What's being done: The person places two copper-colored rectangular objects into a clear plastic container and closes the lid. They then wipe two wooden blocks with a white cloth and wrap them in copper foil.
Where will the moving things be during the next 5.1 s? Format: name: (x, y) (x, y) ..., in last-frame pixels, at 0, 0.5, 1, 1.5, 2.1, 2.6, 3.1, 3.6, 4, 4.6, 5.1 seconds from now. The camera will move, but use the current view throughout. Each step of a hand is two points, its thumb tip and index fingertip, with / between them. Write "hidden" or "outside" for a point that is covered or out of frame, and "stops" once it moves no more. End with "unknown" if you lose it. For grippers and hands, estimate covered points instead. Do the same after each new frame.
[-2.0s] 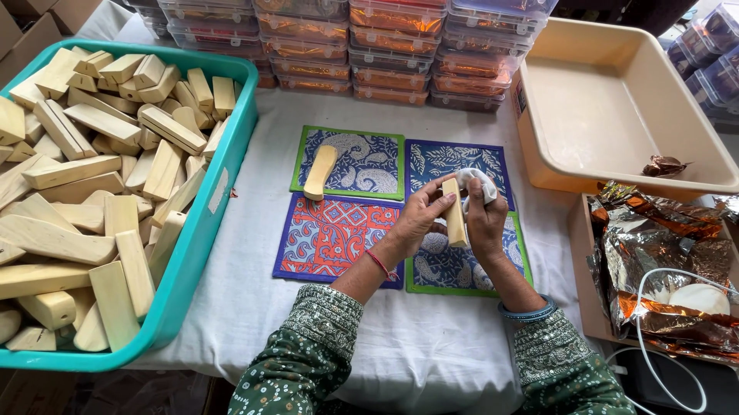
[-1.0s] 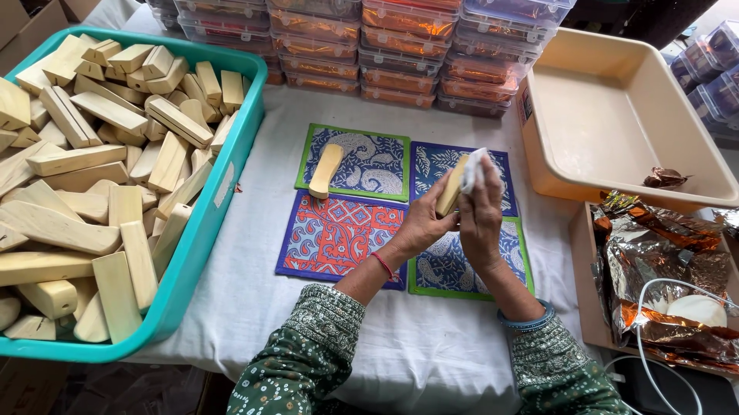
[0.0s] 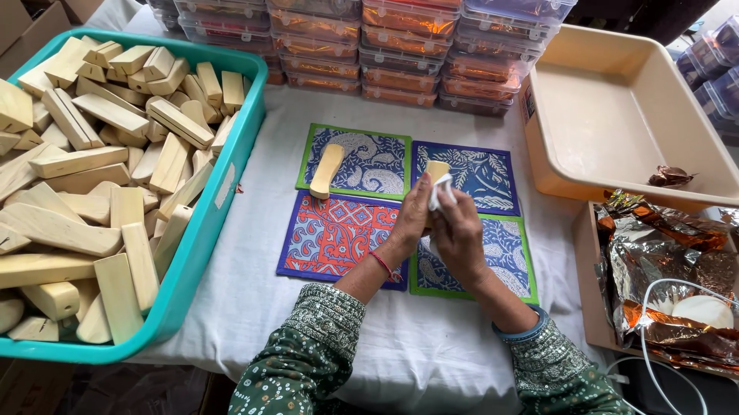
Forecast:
grooved wooden block: (435, 180) (379, 155) (364, 159) (353, 178) stops
white wiping cloth: (440, 191) (454, 198) (440, 205) (488, 199) (561, 234) (535, 227) stops
copper and silver foil sheet: hidden hidden hidden hidden hidden hidden (621, 256) (620, 260) (618, 260) (687, 269) (567, 161)
left hand: (426, 177)/(443, 180) (386, 167)/(370, 150) (359, 169)/(355, 157) (404, 179)/(400, 171) (433, 233)/(436, 212) (433, 232)/(436, 212) (431, 233)/(434, 213) (430, 234)/(434, 214) (430, 233)/(434, 213) (430, 233)/(434, 213) (428, 201)/(433, 192)
right hand: (439, 211)/(441, 188) (450, 202)/(449, 195) (436, 210)/(437, 199) (484, 193)/(492, 203) (501, 208)/(512, 202) (578, 232)/(583, 224) (622, 235)/(631, 217) (620, 239)/(629, 223) (621, 245)/(624, 237) outside (528, 196)/(534, 185)

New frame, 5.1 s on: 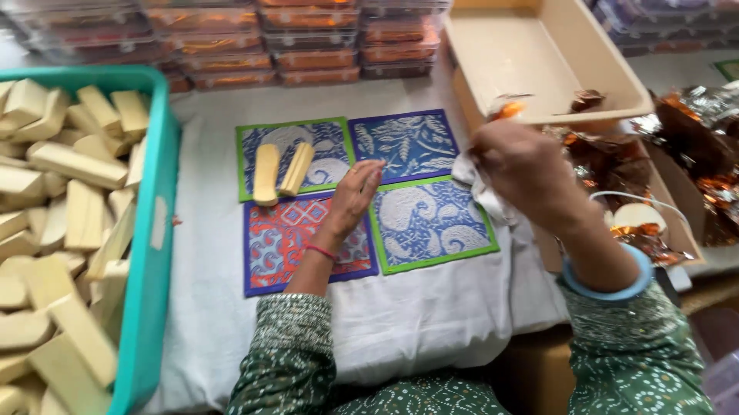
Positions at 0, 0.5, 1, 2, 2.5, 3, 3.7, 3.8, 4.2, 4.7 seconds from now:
copper and silver foil sheet: (506, 113) (415, 177) (401, 202) (395, 190) (394, 207) (396, 198) (399, 199) (396, 198) (397, 187) (425, 108)
copper and silver foil sheet: hidden hidden (442, 242) (398, 270) (396, 277) (391, 249) (393, 250) (394, 248) (407, 243) (426, 242)
left hand: (380, 178)/(384, 166) (368, 171)/(352, 142) (364, 174)/(356, 157) (387, 208)/(382, 187) (380, 209)/(373, 190) (403, 273)/(396, 200) (387, 246)/(374, 246) (388, 252)/(373, 253) (379, 252)/(374, 252) (395, 288)/(390, 286)
right hand: (475, 155)/(479, 144) (364, 144)/(364, 139) (377, 136)/(378, 119) (398, 230)/(390, 198) (409, 222)/(406, 199) (406, 228)/(406, 220) (411, 205)/(413, 205) (411, 202)/(412, 201) (406, 208)/(403, 200) (476, 98)/(470, 102)

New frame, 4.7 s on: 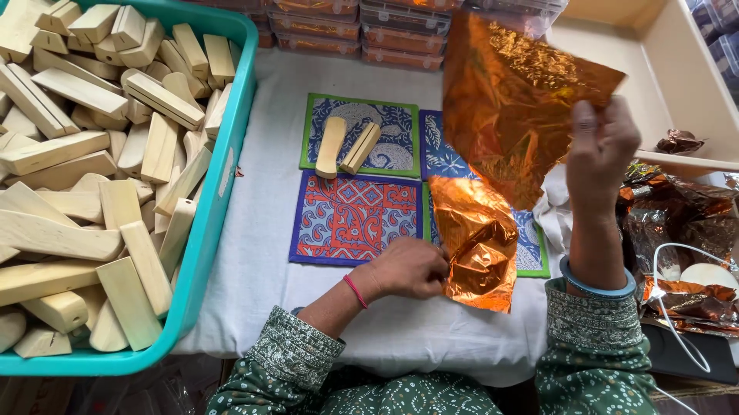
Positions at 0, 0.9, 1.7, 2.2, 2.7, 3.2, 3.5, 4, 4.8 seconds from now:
copper and silver foil sheet: (517, 106) (412, 180) (439, 188) (437, 186) (434, 184) (442, 194) (445, 210) stops
copper and silver foil sheet: (475, 242) (489, 283) (538, 266) outside (660, 218) (657, 212) stops
round white stone weight: (708, 278) (708, 278) (708, 278) (708, 278) (710, 276) (711, 273) (701, 275) (700, 269) (670, 232)
left hand: (434, 281)/(428, 277) (436, 279)/(438, 278) (438, 237)/(444, 207) unknown
right hand: (577, 107)/(567, 110) (452, 240)/(450, 220) (555, 272)/(543, 255) outside (643, 224)/(655, 199) (704, 272)/(726, 264) (681, 288)/(719, 265) (673, 286)/(713, 232) (669, 256)/(663, 205)

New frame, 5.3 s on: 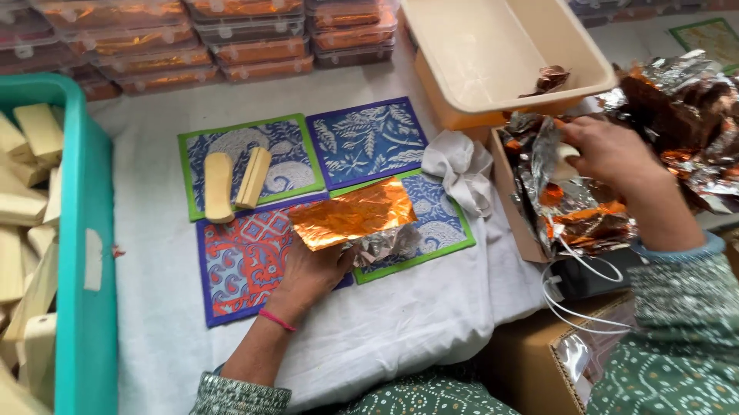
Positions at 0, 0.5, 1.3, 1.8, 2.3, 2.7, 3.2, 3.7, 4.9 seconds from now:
grooved wooden block: (252, 178) (252, 178) (252, 178) (259, 184) (314, 138) (337, 168) (338, 167) (337, 164) (349, 158)
copper and silver foil sheet: (356, 221) (355, 222) (346, 208) (356, 215) (354, 206) (361, 212) (361, 212) (353, 213) (359, 205)
left hand: (356, 249)/(351, 229) (359, 246)/(356, 222) (351, 221)/(340, 192) (357, 225)/(344, 194) (357, 226)/(346, 193) (356, 225)/(345, 192) (354, 223)/(344, 193) (327, 171)/(314, 149) (309, 147)/(309, 119)
right hand: (569, 162)/(559, 134) (400, 258)/(371, 249) (344, 189)/(341, 175) (269, 183)/(246, 172) (316, 153)/(313, 131) (342, 173)/(338, 156) (341, 175)/(337, 156) (361, 144)/(359, 127) (372, 138)/(367, 130)

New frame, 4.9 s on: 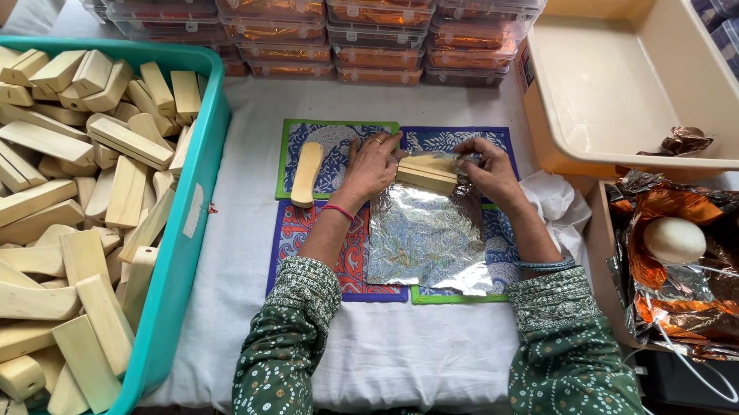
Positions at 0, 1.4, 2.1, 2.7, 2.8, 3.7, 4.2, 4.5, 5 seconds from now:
left hand: (392, 159)/(398, 133) (398, 164)/(401, 161) (418, 190)/(418, 163) (416, 188)/(422, 168) (416, 187)/(423, 169) (410, 182)/(418, 170) (417, 171)/(405, 166) (418, 186)/(414, 173) (417, 191)/(413, 174)
right hand: (457, 164)/(455, 155) (451, 169)/(451, 163) (459, 184)/(456, 178) (459, 188)/(459, 183) (458, 188)/(459, 184) (450, 184)/(454, 174) (452, 189)/(455, 179) (453, 191)/(457, 181) (450, 195)/(456, 179)

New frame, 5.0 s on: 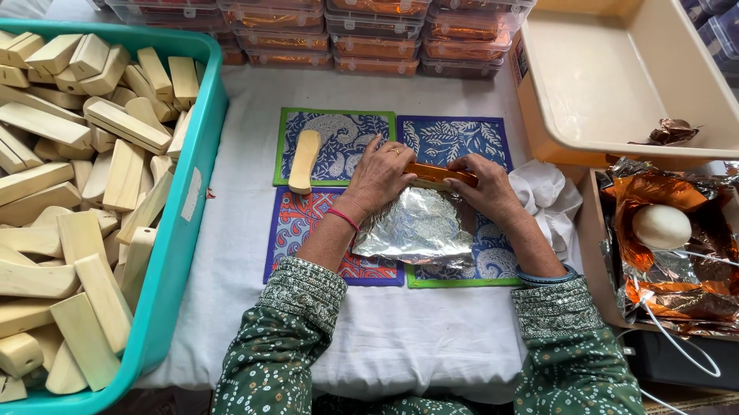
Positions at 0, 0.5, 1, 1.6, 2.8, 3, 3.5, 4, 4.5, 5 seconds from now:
copper and silver foil sheet: (417, 218) (417, 220) (418, 217) (414, 214) (421, 215) (420, 215) (412, 212) (422, 203) stops
left hand: (414, 178)/(410, 162) (412, 182)/(418, 150) (408, 182)/(417, 146) (409, 183)/(415, 152) (405, 180)/(411, 167) (401, 182)/(403, 169) (387, 175)/(402, 153) (397, 179)/(405, 152) (403, 177)/(410, 170) (402, 182)/(407, 173)
right hand: (446, 183)/(451, 167) (444, 185)/(446, 162) (440, 190)/(442, 166) (439, 193)/(442, 172) (437, 185)/(441, 171) (437, 186)/(439, 169) (427, 196)/(434, 178) (439, 189)/(444, 175) (438, 187)/(442, 179) (436, 196)/(440, 178)

